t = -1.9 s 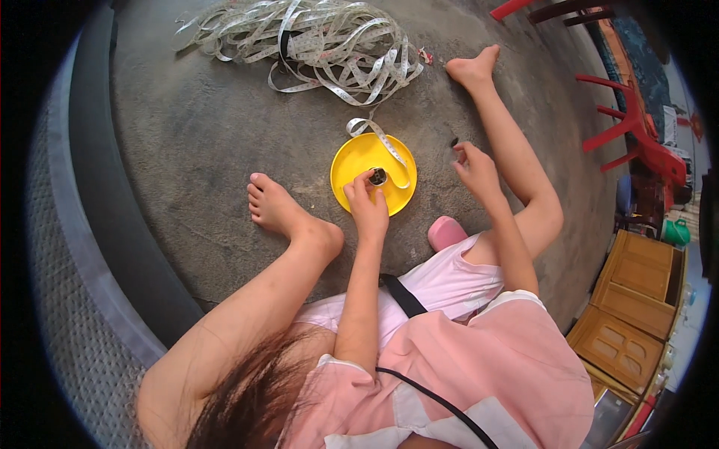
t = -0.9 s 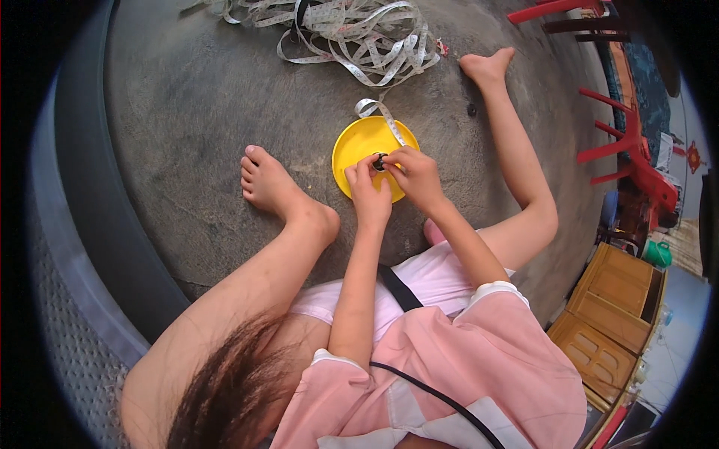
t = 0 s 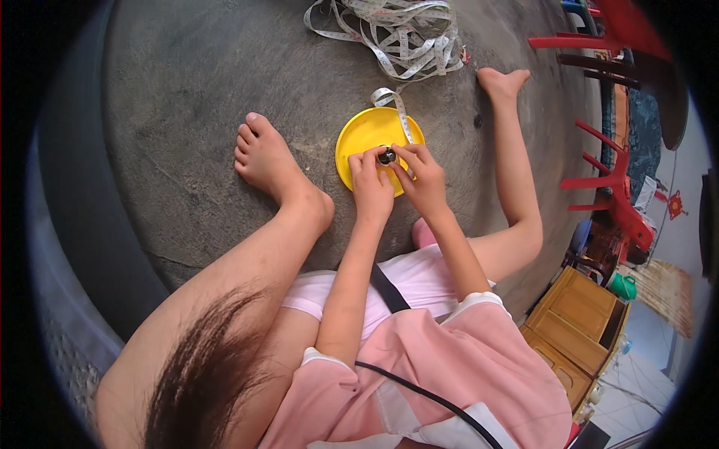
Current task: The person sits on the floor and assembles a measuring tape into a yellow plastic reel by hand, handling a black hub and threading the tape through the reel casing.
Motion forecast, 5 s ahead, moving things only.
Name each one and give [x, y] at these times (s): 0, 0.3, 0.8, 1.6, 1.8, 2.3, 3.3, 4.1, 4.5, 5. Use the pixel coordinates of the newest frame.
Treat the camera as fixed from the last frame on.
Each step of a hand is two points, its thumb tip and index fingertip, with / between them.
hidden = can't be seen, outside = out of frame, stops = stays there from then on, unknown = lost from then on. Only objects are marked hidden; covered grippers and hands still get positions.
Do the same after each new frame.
left hand: [381, 171]/[381, 151] [379, 170]/[381, 149] [380, 167]/[377, 147] [381, 169]/[378, 150] [379, 172]/[378, 150] [376, 170]/[376, 152] [377, 159]/[377, 152] [378, 160]/[376, 153] [372, 158]/[373, 154] [370, 155]/[375, 151]
right hand: [394, 162]/[399, 151] [392, 160]/[396, 152] [390, 159]/[395, 153] [393, 160]/[398, 153] [393, 162]/[391, 151] [387, 158]/[394, 155] [391, 165]/[393, 153] [389, 160]/[392, 154] [375, 159]/[385, 163] [387, 162]/[404, 156]

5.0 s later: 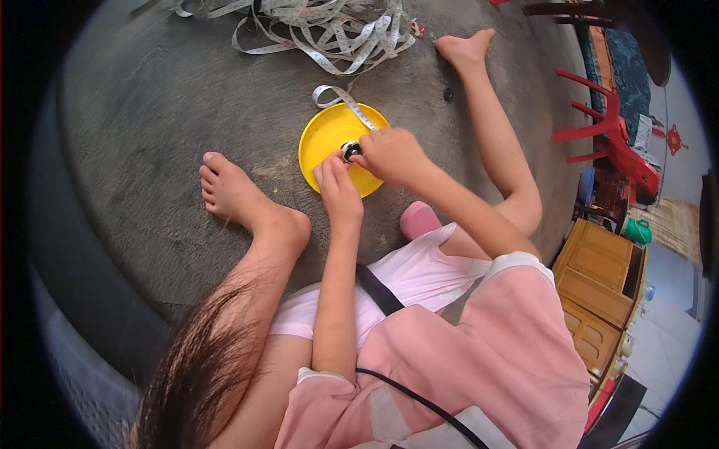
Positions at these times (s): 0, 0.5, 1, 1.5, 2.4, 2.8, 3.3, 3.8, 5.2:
black reel hub: [352, 150] [344, 153] [346, 152] [346, 155] [349, 154] [349, 154] [346, 160] stops
left hand: [334, 159]/[341, 153] [334, 159]/[340, 153] [334, 159]/[343, 154] [332, 160]/[341, 154] [336, 162]/[341, 155] [341, 167]/[341, 155] [338, 163]/[333, 163] [331, 159]/[323, 166] [330, 153]/[325, 152]
right hand: [355, 161]/[371, 150] [353, 158]/[362, 148] [344, 150]/[357, 164] [359, 164]/[359, 158] [363, 159]/[363, 150] [363, 162]/[355, 155] [362, 152]/[361, 145] [358, 152]/[354, 146] [358, 160]/[363, 158]

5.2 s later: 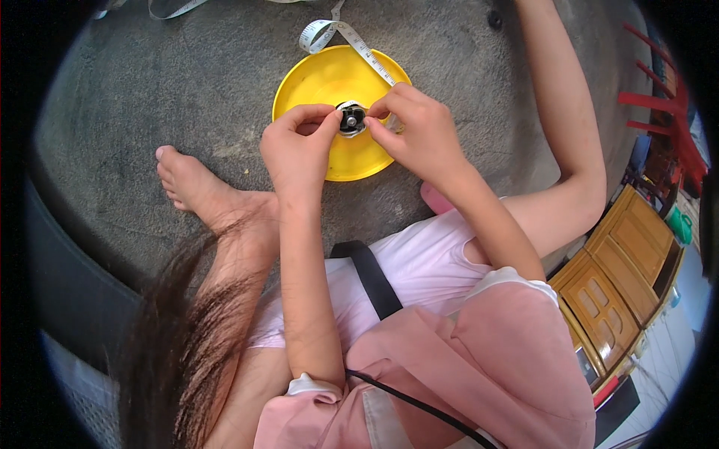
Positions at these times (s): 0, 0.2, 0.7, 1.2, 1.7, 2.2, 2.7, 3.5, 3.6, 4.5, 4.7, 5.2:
black round cap: [494, 20] [494, 20] [494, 20] [494, 20] [494, 20] [494, 20] [494, 20] [494, 20] [496, 19] [351, 123] [352, 121] [339, 124]
black reel hub: [351, 119] [351, 119] [350, 119] [350, 118] [350, 118] [346, 116] [344, 107] [352, 108] [359, 104] [352, 107] stops
small silver metal crank: [393, 123] [392, 121] [393, 120] [389, 121] [390, 119] hidden hidden hidden hidden [381, 110] [379, 114] [374, 126]
right hand: [373, 120]/[380, 117] [373, 120]/[378, 113] [374, 121]/[378, 113] [371, 127]/[376, 117] [372, 125]/[376, 114] [376, 119]/[379, 104] [359, 115]/[355, 107] [482, 29]/[495, 7] [485, 28]/[496, 8] [361, 123]/[363, 95] [357, 123]/[361, 97] [358, 138]/[363, 109]

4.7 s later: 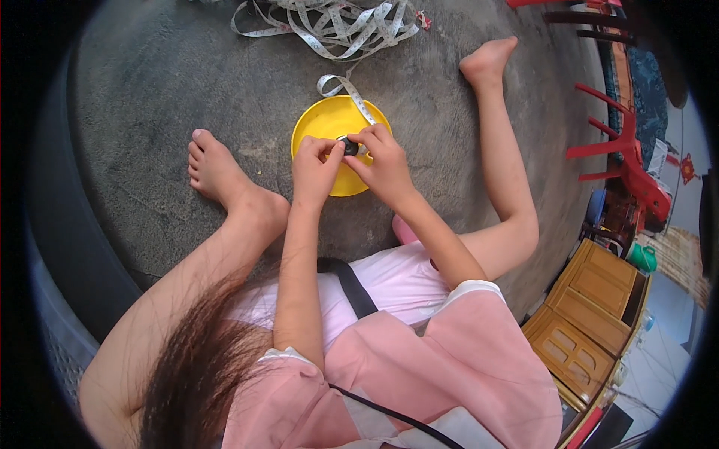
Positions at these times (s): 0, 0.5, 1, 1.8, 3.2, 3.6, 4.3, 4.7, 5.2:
black round cap: [349, 147] [343, 144] [337, 136] [336, 139] [344, 134] [346, 136] hidden hidden [350, 136]
black reel hub: [346, 147] [347, 145] [347, 143] [357, 144] stops
left hand: [340, 146]/[337, 145] [345, 147]/[339, 145] [329, 132]/[329, 136] [338, 134]/[334, 137] [344, 132]/[338, 133] [347, 135]/[338, 134] unknown
right hand: [348, 159]/[354, 139] [348, 168]/[355, 146] [349, 150]/[357, 146] [356, 155]/[367, 150] [356, 150]/[371, 148] [357, 153]/[367, 145] stops

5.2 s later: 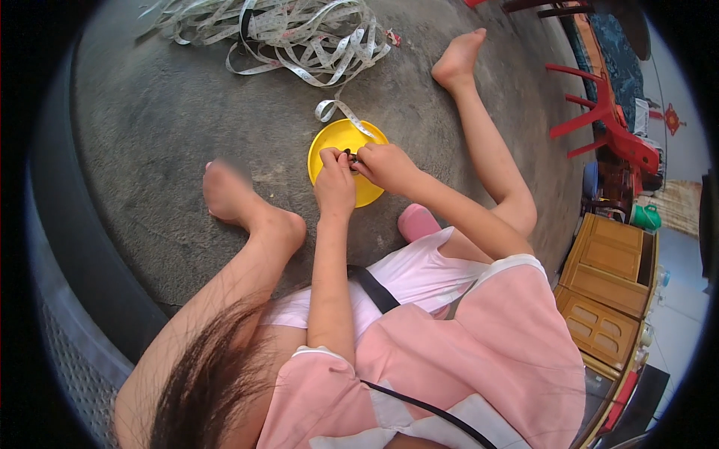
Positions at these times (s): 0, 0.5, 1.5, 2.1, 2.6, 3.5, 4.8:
black round cap: [347, 153] [345, 157] [345, 168] [350, 166] [351, 166] [349, 157] [287, 423]
black reel hub: [354, 159] [357, 164] [366, 163] hidden hidden [374, 163] [374, 163]
small silver metal crank: hidden hidden hidden hidden [364, 178] [383, 164] hidden
left hand: [344, 154]/[336, 153] [342, 157]/[336, 157] [341, 174]/[337, 170] [341, 165]/[338, 163] [353, 176]/[349, 159] [354, 167]/[344, 152] unknown
right hand: [358, 168]/[360, 161] [371, 169]/[366, 166] [361, 155]/[363, 149] [360, 169]/[361, 162] [362, 169]/[360, 163] [379, 151]/[374, 148] [298, 427]/[295, 417]

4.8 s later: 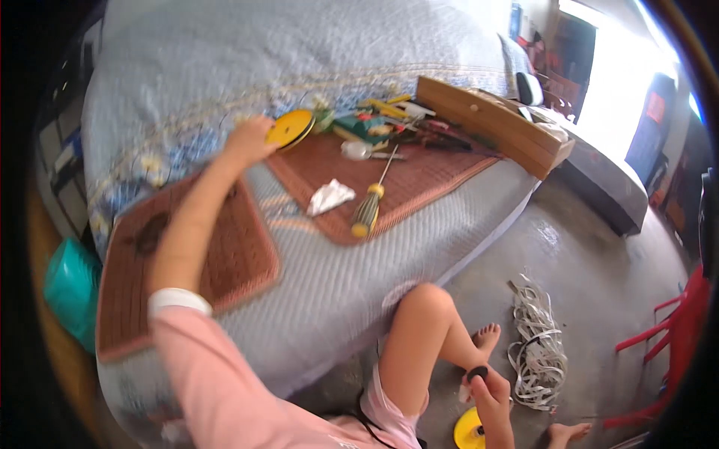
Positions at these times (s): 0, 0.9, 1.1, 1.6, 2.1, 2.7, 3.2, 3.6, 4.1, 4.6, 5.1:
black round cap: [477, 374] [528, 447] [516, 445] [502, 448] [502, 446] outside outside [506, 444] [514, 442] [515, 444] [522, 442]
yellow reel lid with black rim: [290, 129] [515, 369] [483, 421] [480, 430] [477, 430] [478, 432] [471, 439] [483, 424] [486, 424] [502, 410] [494, 422]
small silver metal crank: hidden [517, 441] [502, 441] [491, 448] [494, 442] outside outside [498, 442] [504, 441] hidden hidden
left hand: [280, 150]/[273, 133] [523, 358]/[512, 347] [492, 395]/[492, 396] [483, 410]/[488, 403] [479, 410]/[484, 403] [469, 419]/[474, 407] [469, 426]/[475, 418] [478, 411]/[484, 405] [482, 416]/[481, 408] [482, 390]/[481, 394] [475, 411]/[478, 395]
right hand: [473, 378]/[467, 380] [533, 448]/[529, 444] [517, 443]/[508, 443] [502, 444]/[496, 447] [502, 442]/[497, 444] outside outside [503, 442]/[504, 441] [512, 441]/[510, 440] [516, 443]/[512, 439] [521, 439]/[516, 436]

